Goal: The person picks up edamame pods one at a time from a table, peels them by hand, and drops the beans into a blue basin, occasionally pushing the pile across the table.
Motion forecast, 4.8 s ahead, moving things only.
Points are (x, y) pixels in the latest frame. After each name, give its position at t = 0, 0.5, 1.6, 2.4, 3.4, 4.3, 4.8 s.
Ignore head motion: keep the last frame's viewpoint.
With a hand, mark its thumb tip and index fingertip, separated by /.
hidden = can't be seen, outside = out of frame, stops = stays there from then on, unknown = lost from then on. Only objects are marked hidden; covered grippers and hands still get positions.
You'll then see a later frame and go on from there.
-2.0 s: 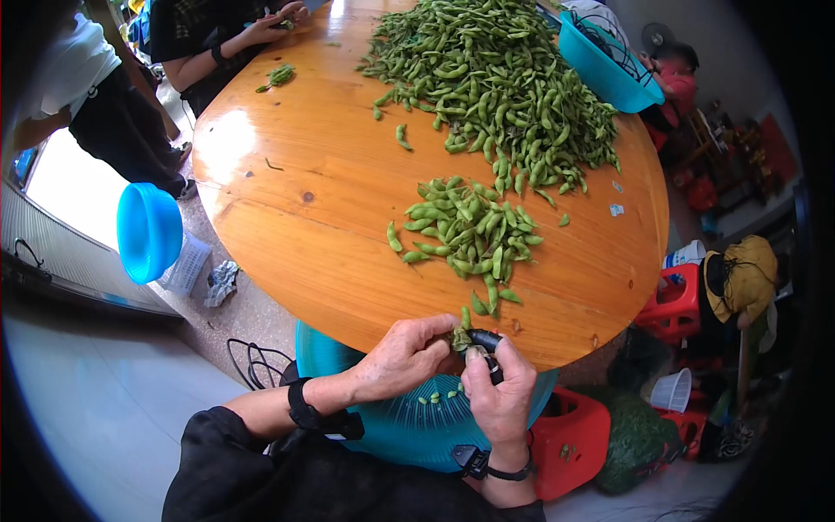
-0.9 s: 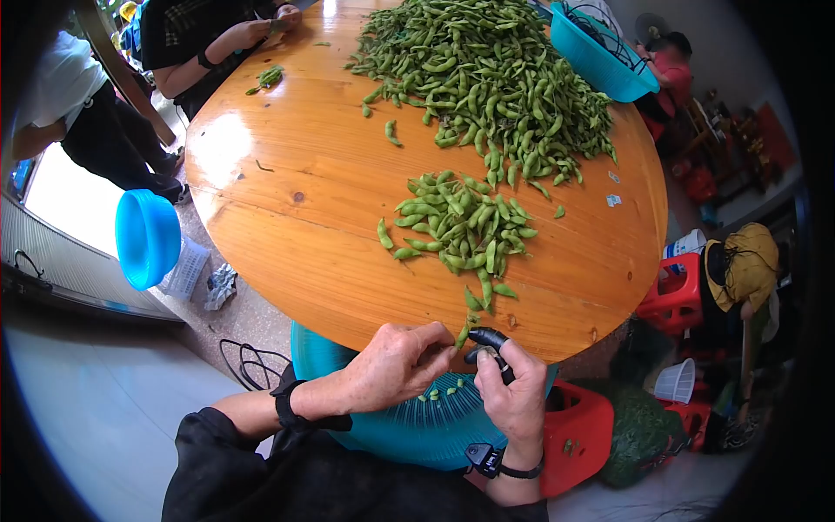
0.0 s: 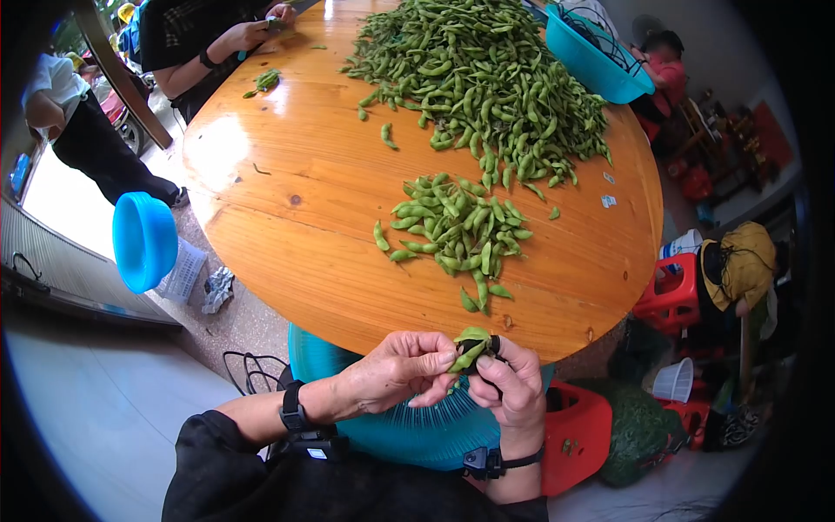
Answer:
green edamame pod: (466, 358) (457, 347) (449, 342) (456, 349) hidden hidden hidden
green edamame pod: hidden hidden hidden hidden hidden (445, 338) (458, 363)
left hand: (449, 349)/(453, 363) (463, 363)/(457, 335) (439, 349)/(459, 339) (440, 353)/(435, 367) (455, 307)/(459, 292) (440, 344)/(433, 333) (448, 358)/(448, 347)
right hand: (484, 358)/(466, 352) (457, 368)/(457, 366) (459, 357)/(463, 350) (474, 353)/(461, 355) (557, 376)/(552, 361) (456, 356)/(443, 336) (470, 371)/(456, 359)

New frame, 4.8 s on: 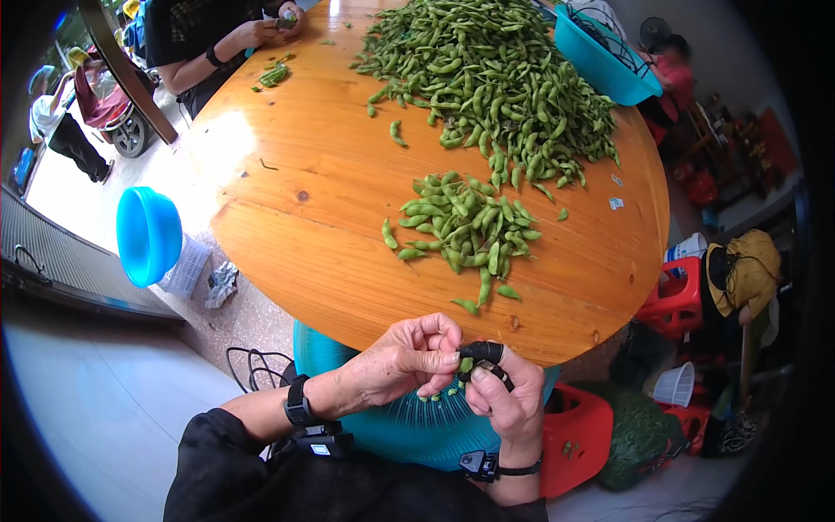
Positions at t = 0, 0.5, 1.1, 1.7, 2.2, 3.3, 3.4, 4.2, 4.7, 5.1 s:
green edamame pod: (466, 364) (467, 366) (459, 356) (598, 388) hidden hidden hidden hidden hidden hidden
green edamame pod: (466, 305) (466, 305) (466, 305) (471, 308) (473, 342) (467, 366) (465, 368) (548, 366) hidden hidden
green edamame pod: (484, 294) (484, 294) (484, 294) (484, 294) (484, 294) (484, 294) (484, 294) (484, 294) (492, 320) (498, 340)
left hand: (456, 358)/(456, 347) (464, 365)/(444, 360) (446, 360)/(454, 367) (459, 310)/(467, 297) (461, 343)/(458, 340) (466, 370)/(468, 361) (462, 369)/(476, 368) (458, 419)/(486, 413) (468, 293)/(493, 281) (479, 350)/(480, 343)
right hand: (477, 371)/(464, 360) (472, 370)/(471, 356) (467, 366)/(471, 354) (619, 403)/(620, 397) (483, 355)/(474, 335) (477, 373)/(479, 364) (474, 376)/(478, 364) (556, 379)/(556, 371) (575, 378)/(574, 357) (508, 357)/(493, 335)

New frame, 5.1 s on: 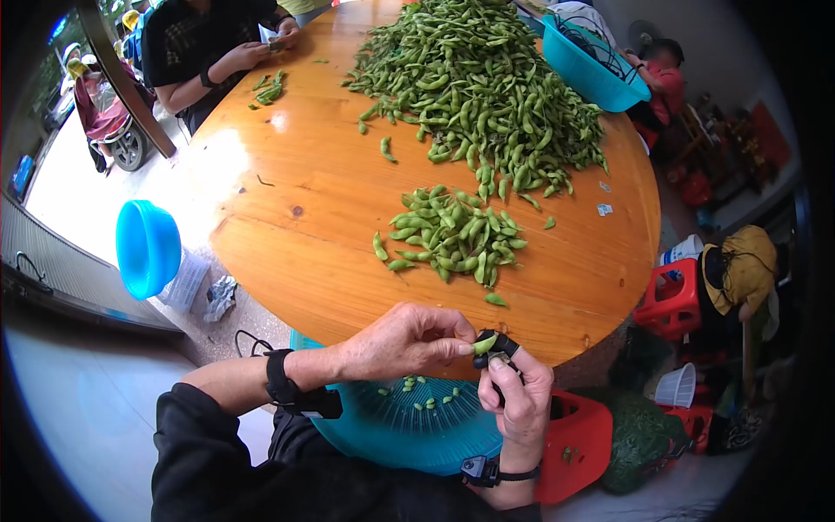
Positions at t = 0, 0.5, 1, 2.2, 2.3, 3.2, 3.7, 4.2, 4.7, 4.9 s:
green edamame pod: (484, 345) (461, 365) (458, 364) (455, 361) (459, 359) hidden hidden hidden hidden hidden
short green edamame pod: (496, 300) (496, 300) (496, 300) (496, 300) (496, 300) (496, 297) (498, 330) (459, 354) (446, 374) (480, 374)
left hand: (466, 354)/(468, 348) (445, 353)/(447, 369) (448, 380)/(442, 359) (449, 363)/(460, 372) (455, 370)/(464, 379) (475, 324)/(484, 310) (486, 334)/(481, 327) (449, 355)/(441, 355) (438, 379)/(427, 373) (407, 410)/(401, 400)
right hand: (495, 361)/(480, 340) (476, 370)/(463, 357) (467, 374)/(461, 369) (467, 372)/(471, 364) (472, 370)/(475, 362) (609, 391)/(611, 380) (509, 353)/(495, 337) (465, 363)/(457, 350) (461, 379)/(454, 364) (475, 395)/(465, 377)

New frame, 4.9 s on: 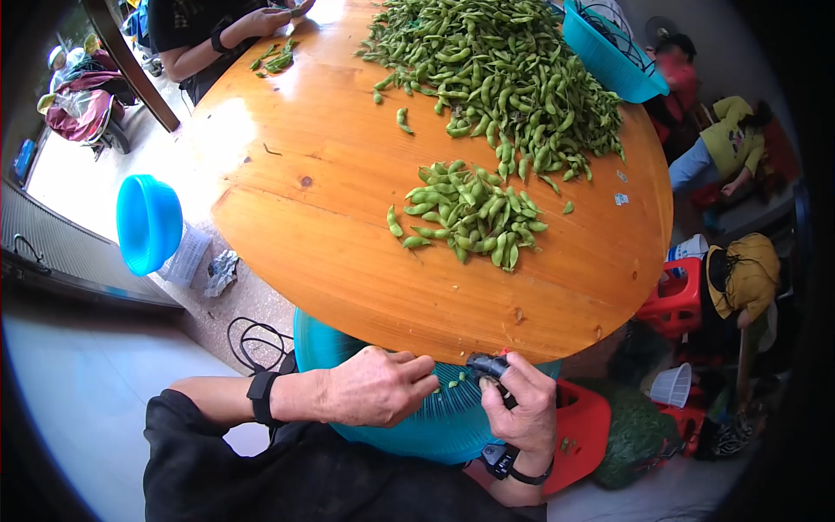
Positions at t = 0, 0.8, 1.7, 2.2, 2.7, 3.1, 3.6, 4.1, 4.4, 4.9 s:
short green edamame pod: (497, 362) (586, 359) hidden hidden hidden hidden hidden hidden hidden hidden
curved green edamame pod: (393, 222) (406, 234) (465, 345) (465, 333) (469, 344) (472, 374) (465, 371) (465, 378) (461, 366) (470, 352)
left hand: (416, 397)/(412, 387) (392, 263)/(413, 244) (448, 351)/(444, 346) (448, 346)/(445, 340) (453, 352)/(453, 345) (451, 378)/(459, 356) (459, 374)/(460, 362) (474, 384)/(469, 361) (464, 384)/(474, 355) (461, 353)/(468, 350)
right hand: (490, 384)/(481, 364) (598, 359)/(600, 352) (472, 360)/(457, 341) (482, 356)/(468, 346) (475, 355)/(461, 335) (481, 372)/(464, 364) (467, 380)/(469, 374) (469, 387)/(469, 382) (470, 382)/(471, 379) (473, 363)/(488, 355)

